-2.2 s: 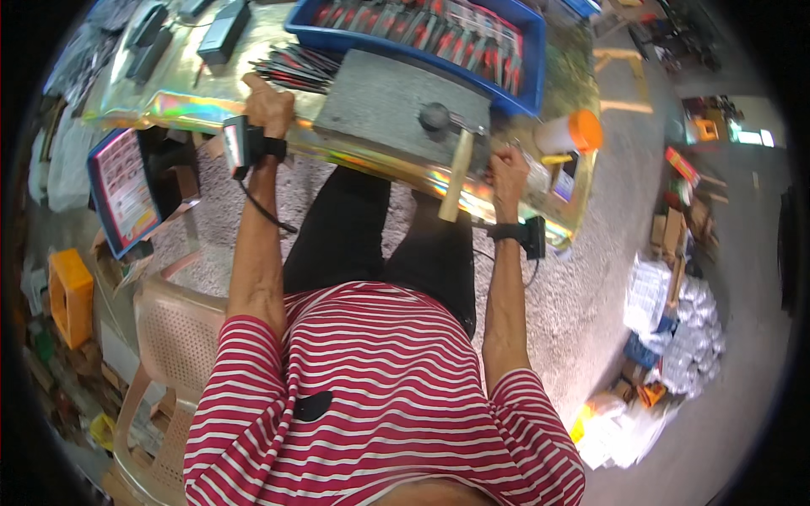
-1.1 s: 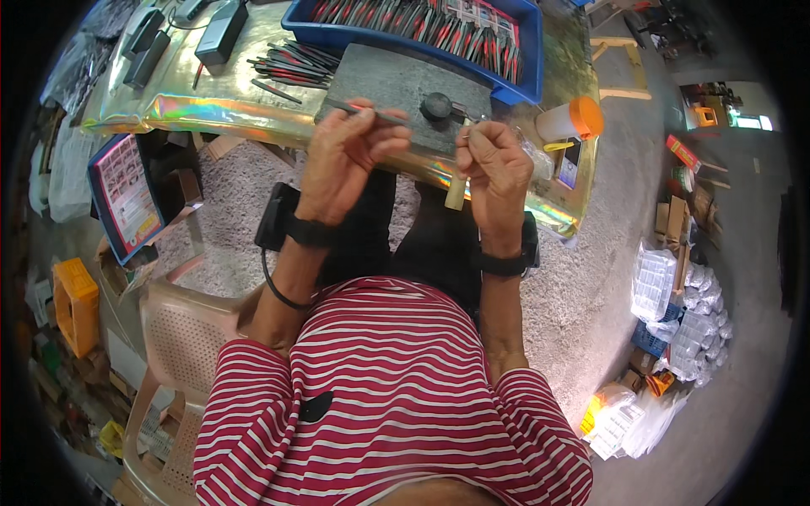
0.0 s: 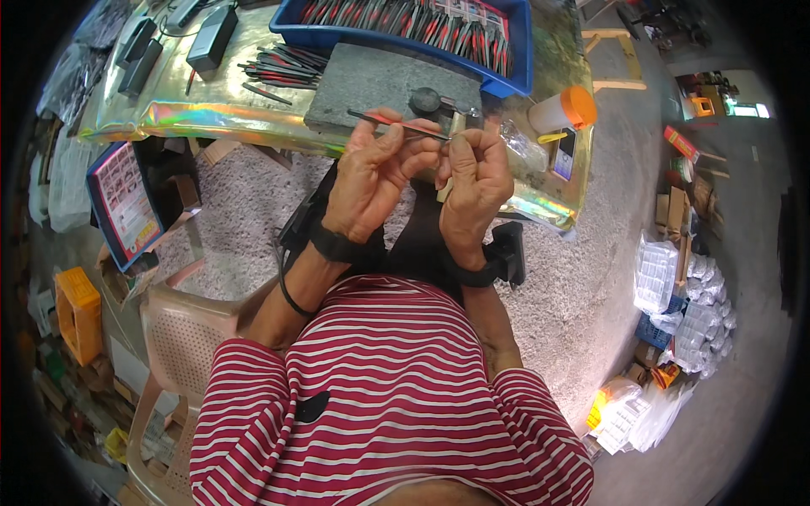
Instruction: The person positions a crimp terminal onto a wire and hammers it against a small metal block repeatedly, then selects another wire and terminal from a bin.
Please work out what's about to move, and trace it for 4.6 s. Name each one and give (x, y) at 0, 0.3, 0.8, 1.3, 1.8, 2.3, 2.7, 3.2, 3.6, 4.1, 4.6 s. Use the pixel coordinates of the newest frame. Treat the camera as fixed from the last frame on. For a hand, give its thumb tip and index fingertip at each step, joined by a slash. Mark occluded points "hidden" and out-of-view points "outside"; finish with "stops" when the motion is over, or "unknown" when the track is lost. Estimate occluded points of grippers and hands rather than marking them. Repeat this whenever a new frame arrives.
wooden-handled hammer: (457, 124) (457, 124) (457, 124) (457, 124) (457, 124) (462, 137) (498, 117) (494, 101) (540, 99) (477, 132) (460, 135)
red and black tweezers: (399, 125) (388, 118) (388, 103) (413, 80) (414, 80) (428, 82) (441, 91) (443, 90) (448, 92) (431, 81) (411, 43)
left hand: (393, 124)/(396, 114) (401, 121)/(406, 113) (417, 114)/(422, 115) (426, 91)/(428, 90) (425, 90)/(425, 90) (429, 100)/(433, 91) (424, 107)/(434, 100) (436, 101)/(436, 95) (436, 102)/(436, 96) (432, 96)/(432, 92) (432, 48)/(427, 46)
right hand: (458, 139)/(456, 142) (453, 137)/(449, 139) (442, 131)/(434, 128) (463, 132)/(457, 120) (455, 168)/(447, 179) (455, 157)/(439, 160) (499, 148)/(483, 161) (508, 153)/(516, 134) (523, 140)/(532, 138) (478, 149)/(461, 166) (454, 155)/(434, 172)

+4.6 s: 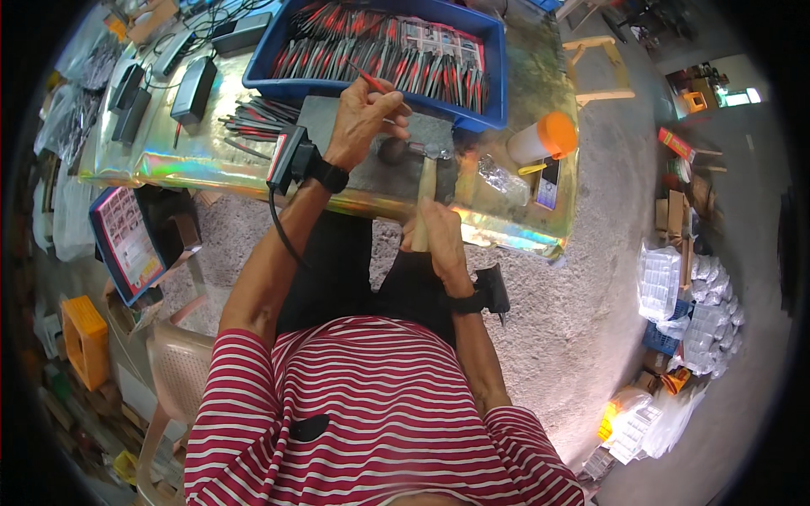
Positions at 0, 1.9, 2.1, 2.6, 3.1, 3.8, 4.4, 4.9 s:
red and black tweezers: (248, 149) (248, 149) (250, 149) (246, 138) (252, 138) (265, 137) (338, 169) (343, 173)
left hand: (399, 92)/(396, 89) (256, 157)/(253, 150) (262, 145)/(256, 146) (255, 144)/(243, 137) (257, 146)/(236, 135) (267, 137)/(266, 129) (367, 166)/(377, 156) (369, 172)/(381, 163)
right hand: (429, 199)/(412, 215) (485, 163)/(489, 167) (486, 162)/(491, 166) (487, 162)/(494, 149) (483, 166)/(486, 165) (488, 165)/(488, 162) (426, 188)/(421, 177) (414, 193)/(412, 182)

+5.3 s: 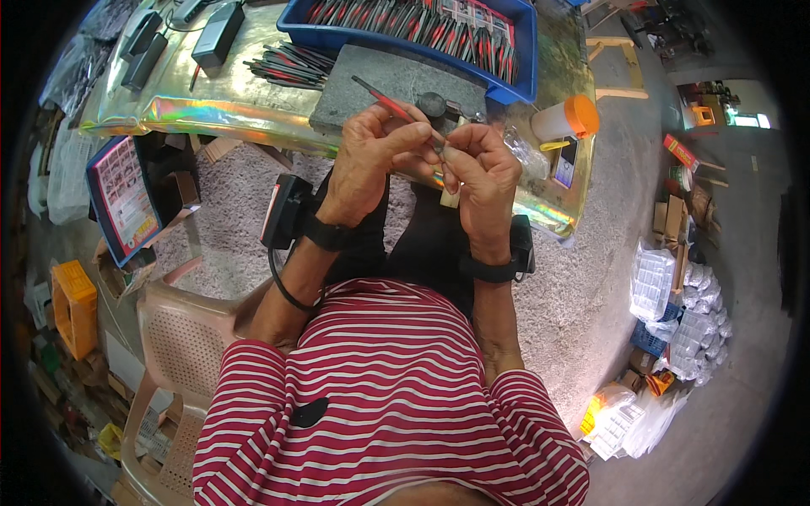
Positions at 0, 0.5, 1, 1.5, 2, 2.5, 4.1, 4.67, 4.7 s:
wooden-handled hammer: (457, 120) (457, 120) (457, 120) (463, 145) (461, 145) (460, 144) (465, 143) (495, 132) (502, 130)
red and black tweezers: (396, 109) (407, 98) (426, 79) (429, 79) (424, 80) (424, 79) (444, 91) (448, 96) (450, 95)
left hand: (422, 125)/(428, 123) (425, 116)/(426, 112) (431, 98)/(430, 94) (432, 98)/(431, 92) (430, 96)/(430, 92) (430, 96)/(430, 91) (432, 102)/(440, 93) (436, 105)/(441, 99) (435, 105)/(441, 99)
right hand: (452, 148)/(453, 140) (444, 142)/(446, 130) (484, 169)/(478, 173) (453, 169)/(441, 172) (455, 166)/(442, 164) (454, 166)/(442, 164) (460, 161)/(449, 167) (496, 157)/(480, 169) (502, 156)/(486, 170)

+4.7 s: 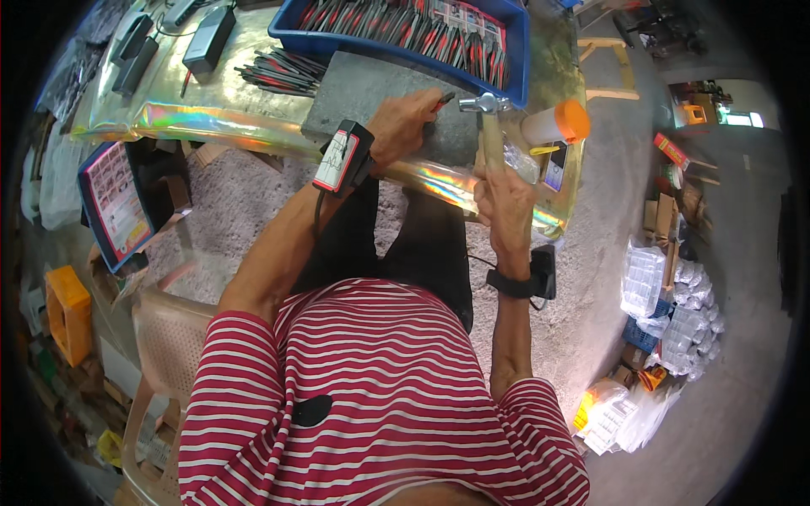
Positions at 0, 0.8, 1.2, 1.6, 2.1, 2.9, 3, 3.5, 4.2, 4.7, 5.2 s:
wooden-handled hammer: (492, 139) (625, 133) (572, 115) (516, 126) (457, 154) (450, 159) stops
red and black tweezers: (440, 102) (444, 102) (446, 102) (446, 104) (398, 86) (425, 18) (425, 9) hidden hidden hidden hidden
left hand: (426, 112)/(431, 106) (428, 114)/(432, 106) (432, 112)/(434, 107) (429, 116)/(435, 107) (411, 96)/(413, 92) (436, 36)/(424, 30) (437, 38)/(426, 31) (434, 46)/(429, 28) (270, 104)/(268, 94) (284, 95)/(283, 89) (292, 93)/(289, 90)
right hand: (492, 163)/(475, 176) (570, 175)/(568, 172) (555, 163)/(553, 163) (513, 157)/(517, 167) (461, 165)/(443, 175) (478, 170)/(466, 185) (485, 168)/(475, 173) (493, 158)/(491, 157) (497, 150)/(500, 148) stops

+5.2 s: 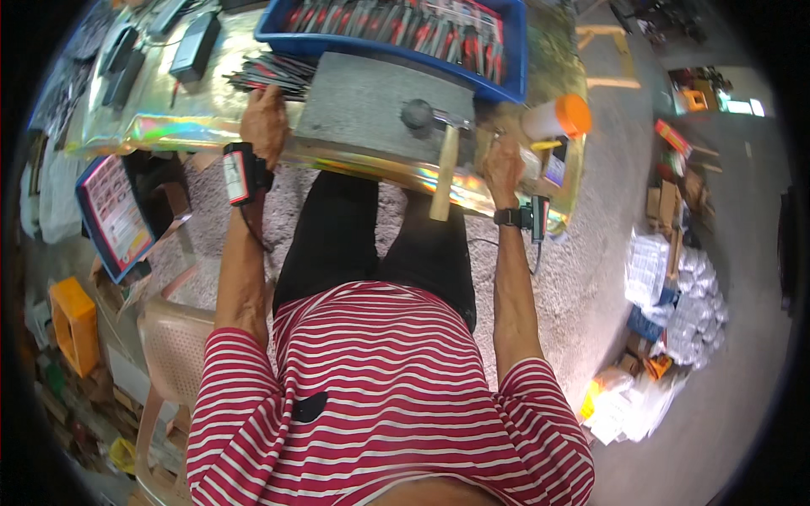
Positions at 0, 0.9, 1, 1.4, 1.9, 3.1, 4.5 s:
red and black tweezers: hidden (281, 104) (282, 104) (282, 108) (280, 112) (282, 113) (398, 141)
left hand: (280, 97)/(278, 94) (276, 102)/(273, 95) (276, 103)/(273, 96) (277, 105)/(273, 99) (271, 110)/(268, 103) (274, 112)/(270, 108) (378, 157)/(379, 142)
right hand: (492, 148)/(498, 146) (499, 154)/(499, 152) (498, 152)/(498, 152) (493, 151)/(497, 148) (487, 156)/(494, 152) (506, 144)/(507, 138) (436, 123)/(427, 123)

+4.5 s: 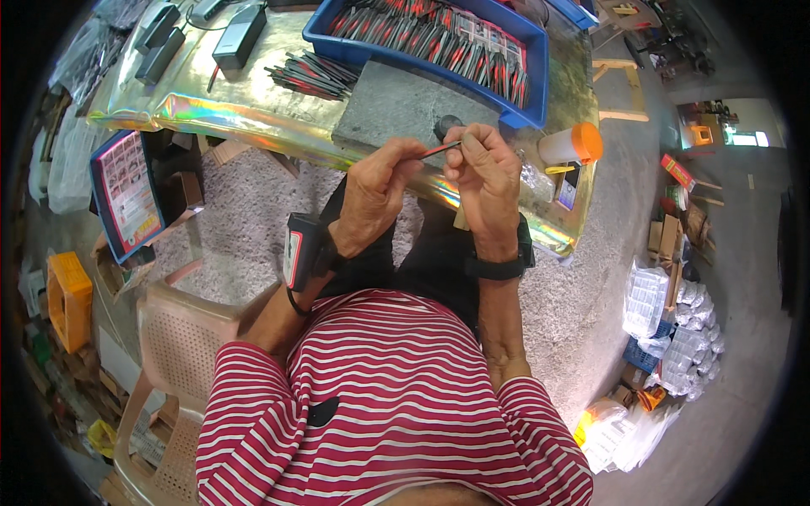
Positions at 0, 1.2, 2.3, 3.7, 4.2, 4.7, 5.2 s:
wooden-handled hammer: (462, 218) (462, 218) (462, 218) (462, 218) (475, 172) (507, 163) (536, 157)
red and black tweezers: (437, 149) (435, 135) (437, 116) (443, 102) (458, 113) (460, 119) (466, 122)
left hand: (416, 162)/(418, 148) (428, 154)/(410, 106) (450, 131)/(452, 128) (449, 116)/(450, 114) (452, 121)/(456, 118) (450, 127)/(453, 121) (458, 129)/(460, 125)
right hand: (474, 136)/(466, 135) (475, 160)/(464, 161) (463, 155)/(453, 144) (482, 201)/(475, 194) (467, 189)/(457, 193) (499, 181)/(483, 186) (528, 186)/(534, 175)

